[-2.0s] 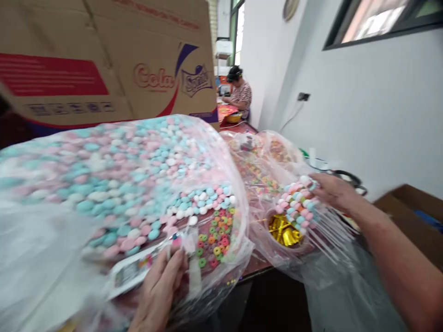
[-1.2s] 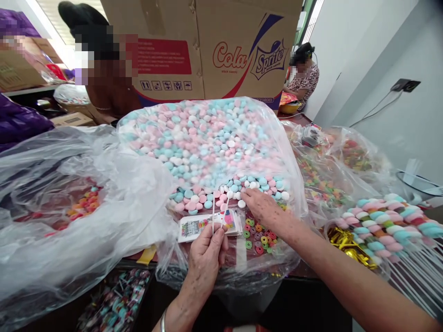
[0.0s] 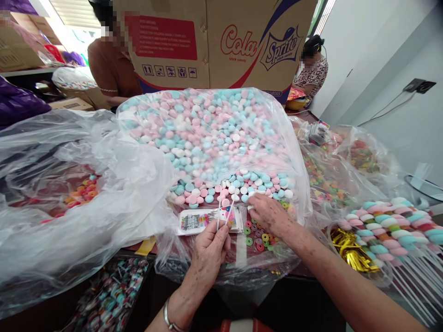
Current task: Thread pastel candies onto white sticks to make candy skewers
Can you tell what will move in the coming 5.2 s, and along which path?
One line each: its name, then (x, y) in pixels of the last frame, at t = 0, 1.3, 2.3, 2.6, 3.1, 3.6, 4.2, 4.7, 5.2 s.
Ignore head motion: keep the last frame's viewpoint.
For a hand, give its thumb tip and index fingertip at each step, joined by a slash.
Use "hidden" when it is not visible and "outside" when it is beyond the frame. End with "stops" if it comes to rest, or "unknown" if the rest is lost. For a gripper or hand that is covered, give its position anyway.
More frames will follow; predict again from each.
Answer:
white stick: (229, 214) (232, 212) (235, 213) (248, 211) (249, 215) (244, 215) (242, 215) (242, 215) (249, 218)
white stick: (219, 215) (222, 214) (224, 215) (234, 218) (238, 218) (235, 216) (232, 216) (232, 217) (242, 219)
pair of white candies: hidden (255, 206) (254, 206) (262, 197) (260, 200) (251, 201) (239, 220) (239, 221) (245, 224)
left hand: (230, 226)/(230, 233) (229, 227)/(232, 234) (231, 229)/(233, 238) (237, 231)/(236, 245) (238, 231)/(237, 247) (237, 231)/(236, 245) (235, 231)/(235, 244) (236, 231)/(236, 245) (239, 234)/(240, 246)
right hand: (254, 207)/(250, 209) (261, 205)/(255, 203) (261, 207)/(255, 208) (260, 201)/(260, 197) (261, 200)/(261, 194) (255, 203)/(248, 195) (250, 219)/(238, 207) (257, 217)/(253, 219) (262, 204)/(258, 197)

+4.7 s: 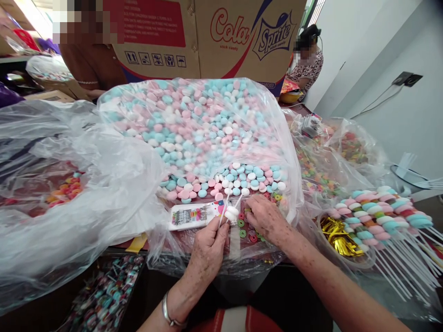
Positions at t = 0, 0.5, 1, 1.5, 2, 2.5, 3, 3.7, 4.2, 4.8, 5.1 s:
white stick: (234, 208) (242, 211) (241, 211) (239, 211) (235, 206) (225, 203) (227, 204) (236, 206) stops
white stick: (224, 210) (234, 212) (233, 210) (235, 209) (225, 206) (214, 208) (215, 209) (228, 205) stops
pair of white candies: (232, 214) (238, 217) (237, 215) (237, 215) (232, 211) (223, 208) (225, 209) (233, 212) stops
green ring candy: hidden (253, 194) (252, 193) (247, 200) (236, 203) (226, 200) (228, 200) (237, 204) stops
blue and white candy pair: hidden hidden hidden hidden hidden hidden (239, 187) (245, 188) (247, 187) (251, 187) (248, 188)
right hand: (250, 210)/(246, 212) (254, 197)/(250, 190) (257, 198)/(249, 191) (254, 202)/(247, 197) (250, 196)/(243, 192) (244, 187)/(239, 185) (240, 188)/(235, 188) (248, 188)/(244, 183) (250, 186)/(247, 181) (251, 186)/(251, 181) (249, 189)/(247, 181)

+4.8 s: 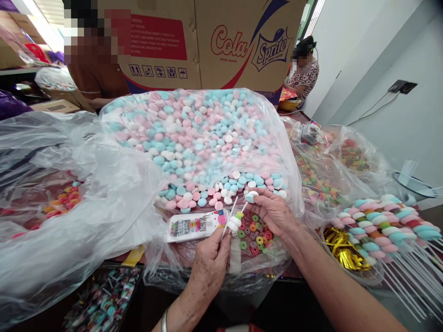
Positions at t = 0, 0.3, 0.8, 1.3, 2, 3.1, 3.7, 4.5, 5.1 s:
white stick: (237, 219) (237, 218) (236, 218) (238, 220) (238, 220) (227, 223) (229, 223) (231, 223) (239, 227)
white stick: (230, 216) (229, 214) (229, 214) (231, 215) (231, 216) (216, 223) (218, 224) (220, 223) (234, 223)
pair of white candies: (234, 224) (233, 223) (233, 223) (234, 224) (235, 224) (225, 228) (227, 228) (229, 228) (235, 233)
green ring candy: (239, 216) (238, 215) (238, 215) (240, 216) (240, 216) (229, 220) (230, 220) (233, 221) (240, 225)
blue and white candy pair: (251, 196) (248, 199) (246, 201) (248, 202) (244, 211) (232, 212) (234, 213) (236, 214) (244, 219)
left hand: (229, 236)/(231, 247) (229, 235)/(230, 247) (228, 235)/(230, 247) (230, 235)/(233, 245) (230, 236)/(232, 248) (224, 239)/(224, 256) (224, 239)/(225, 255) (225, 240)/(225, 256) (229, 243)/(231, 255)
right hand: (251, 196)/(251, 191) (249, 199)/(247, 191) (251, 200)/(245, 192) (253, 203)/(245, 193) (250, 214)/(240, 201) (259, 224)/(258, 225) (253, 223)/(250, 227) (255, 226)/(251, 230) (252, 211)/(253, 205)

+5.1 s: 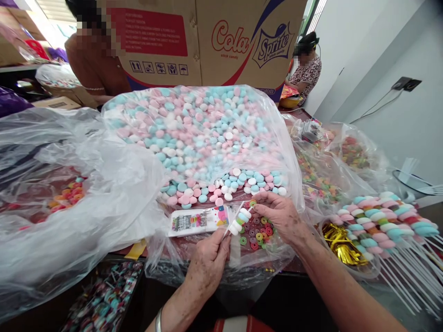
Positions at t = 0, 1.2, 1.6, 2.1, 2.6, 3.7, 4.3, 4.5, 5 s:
white stick: (239, 222) (221, 216) (210, 215) (214, 215) (216, 214) (218, 215) (219, 215) (220, 215) (234, 219)
white stick: (235, 219) (208, 217) (196, 220) (200, 219) (203, 217) (205, 216) (206, 216) (208, 215) (227, 215)
pair of white candies: (235, 228) (219, 222) (209, 221) (212, 221) (214, 221) (216, 222) (217, 222) (218, 221) (231, 225)
green ring candy: (240, 220) (221, 215) (210, 214) (214, 214) (216, 213) (219, 213) (219, 214) (221, 213) (235, 218)
blue and white candy pair: (244, 215) (223, 208) (212, 206) (216, 206) (218, 205) (221, 206) (221, 205) (223, 206) (239, 212)
orange ring candy: (253, 203) (226, 200) (212, 197) (218, 196) (221, 196) (224, 196) (224, 196) (226, 195) (244, 204)
pale pink candy pair: hidden hidden hidden hidden hidden (241, 210) (240, 213) (242, 208) (250, 196)
left hand: (229, 237)/(232, 249) (217, 234)/(220, 248) (210, 232)/(214, 240) (213, 232)/(217, 246) (213, 233)/(217, 246) (215, 233)/(218, 246) (215, 233)/(218, 246) (216, 233)/(220, 245) (225, 235)/(229, 244)
right hand: (252, 207)/(253, 201) (242, 192)/(233, 187) (219, 200)/(217, 202) (238, 199)/(235, 199) (241, 201)/(239, 203) (243, 208)/(235, 207) (242, 212)/(236, 213) (240, 215)/(232, 216) (250, 196)/(248, 190)

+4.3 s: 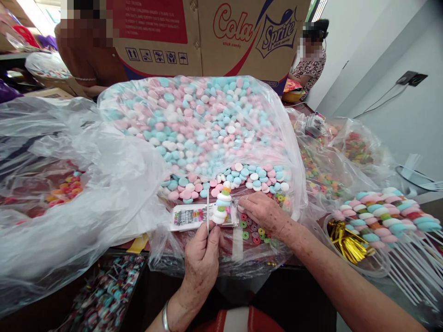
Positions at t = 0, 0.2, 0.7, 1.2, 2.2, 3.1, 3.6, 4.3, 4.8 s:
white stick: (221, 210) (222, 210) (237, 214) (236, 215) (236, 217) (232, 215) (434, 206) hidden hidden
white stick: (208, 211) (210, 209) (230, 210) (230, 211) (230, 211) (223, 207) (221, 206) (218, 204) (214, 199)
pair of white candies: (219, 217) (220, 216) (233, 220) (232, 219) (232, 221) (230, 219) hidden hidden hidden
green ring candy: (221, 208) (223, 208) (238, 213) (237, 213) (236, 216) hidden hidden hidden hidden
blue and white candy pair: (224, 200) (225, 200) (241, 207) (240, 206) (240, 210) (235, 210) hidden hidden hidden
orange ring candy: (226, 191) (228, 190) (246, 199) (244, 200) (244, 205) hidden hidden hidden hidden
pale pink candy pair: (242, 207) (244, 203) (253, 191) (248, 195) (246, 200) (239, 200) (416, 166) hidden hidden
left hand: (217, 228)/(221, 241) (219, 228)/(222, 239) (227, 230)/(231, 238) (227, 230)/(232, 237) (227, 230)/(229, 243) (231, 229)/(228, 230) unknown
right hand: (244, 207)/(238, 208) (242, 210)/(234, 211) (253, 191)/(251, 184) (250, 196)/(245, 187) (250, 206)/(242, 195) (240, 218)/(239, 189) (412, 187)/(401, 157) (377, 186)/(362, 175) (226, 193)/(215, 192)

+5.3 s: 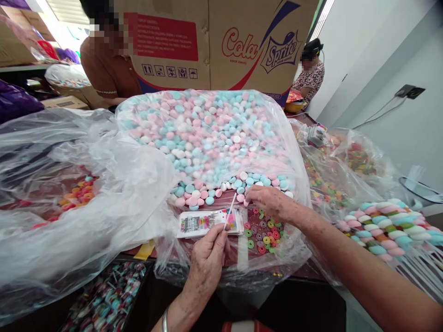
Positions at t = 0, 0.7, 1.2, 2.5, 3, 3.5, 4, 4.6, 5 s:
white stick: (230, 211) (232, 215) (232, 215) (239, 214) (239, 214) (239, 214) (235, 216) (238, 213) (238, 212)
pair of pink candies: hidden hidden (239, 197) (253, 193) (251, 193) (248, 198) (241, 203) (236, 218) (235, 216)

